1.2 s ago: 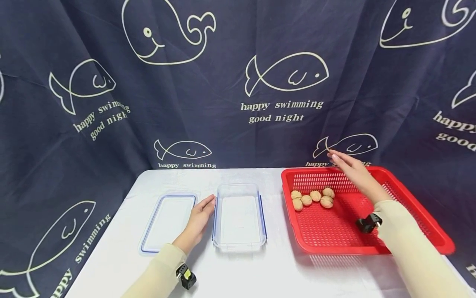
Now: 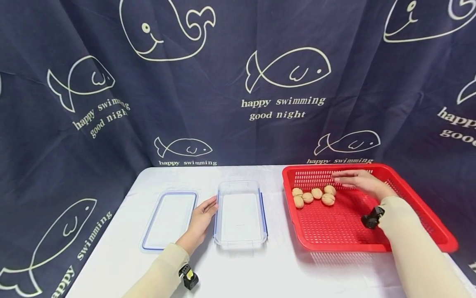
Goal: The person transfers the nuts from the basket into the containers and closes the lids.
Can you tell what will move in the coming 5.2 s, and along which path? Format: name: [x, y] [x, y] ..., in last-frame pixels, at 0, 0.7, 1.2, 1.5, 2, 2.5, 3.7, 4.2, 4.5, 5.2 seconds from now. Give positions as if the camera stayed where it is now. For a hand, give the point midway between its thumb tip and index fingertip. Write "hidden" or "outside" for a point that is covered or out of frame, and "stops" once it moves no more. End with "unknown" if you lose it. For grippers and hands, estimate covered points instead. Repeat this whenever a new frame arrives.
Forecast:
tan walnut: [329, 190] [329, 190] [326, 192] [327, 192] [328, 191] [331, 185] [307, 164] [283, 165] [267, 169] [235, 182]
right hand: [341, 177] [337, 188] [334, 192] [335, 192] [335, 191] [338, 184] [314, 165] [290, 165] [274, 169] [241, 183]

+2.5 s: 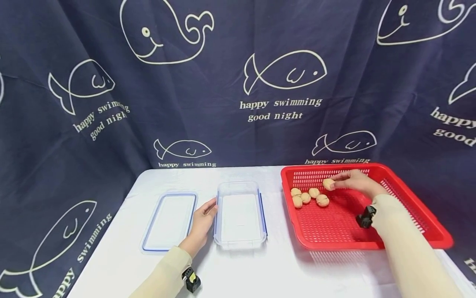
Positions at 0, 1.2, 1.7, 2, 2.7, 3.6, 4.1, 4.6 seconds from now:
tan walnut: [329, 184] [305, 164] [281, 164] [265, 168] [235, 182] [228, 207] [227, 217] [226, 220]
right hand: [335, 183] [312, 164] [288, 165] [272, 169] [240, 183] [232, 208] [233, 218] [231, 220]

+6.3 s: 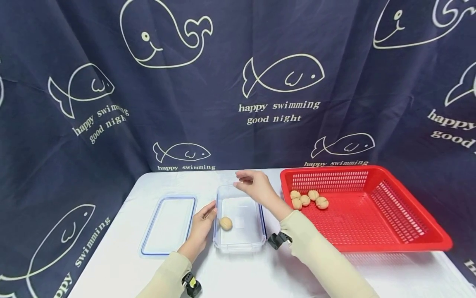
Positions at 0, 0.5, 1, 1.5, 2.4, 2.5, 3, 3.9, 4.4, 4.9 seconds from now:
right hand: [240, 180] [266, 162] [293, 160] [314, 166] [328, 180] [329, 182] [330, 195] [328, 201] stops

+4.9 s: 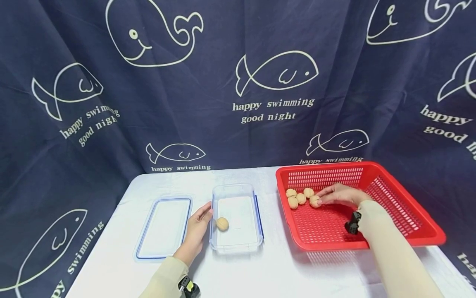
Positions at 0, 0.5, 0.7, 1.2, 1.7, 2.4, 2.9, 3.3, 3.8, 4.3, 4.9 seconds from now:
tan walnut: [315, 201] [311, 206] [311, 204] [311, 204] [311, 196] [303, 172] [286, 162] [271, 158] [250, 158] [234, 161] [225, 177]
right hand: [322, 200] [322, 200] [320, 202] [317, 206] [317, 197] [310, 173] [293, 163] [276, 159] [254, 160] [238, 164] [229, 179]

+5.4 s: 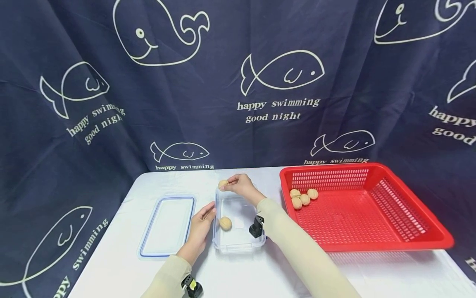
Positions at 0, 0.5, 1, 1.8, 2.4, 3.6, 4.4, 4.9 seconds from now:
tan walnut: [224, 185] [224, 190] [224, 195] [226, 200] stops
right hand: [229, 186] [229, 191] [230, 197] [232, 201] [233, 199] [247, 170] [286, 168] [308, 169]

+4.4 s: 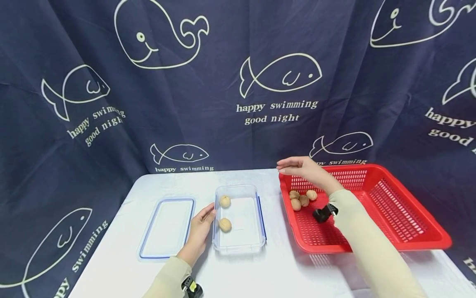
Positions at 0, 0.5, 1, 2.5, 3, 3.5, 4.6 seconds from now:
tan walnut: [312, 195] [312, 195] [312, 195] [313, 199] [313, 192] [310, 180] [281, 163]
right hand: [285, 169] [306, 171] [320, 179] [317, 199] [316, 192] [314, 181] [286, 163]

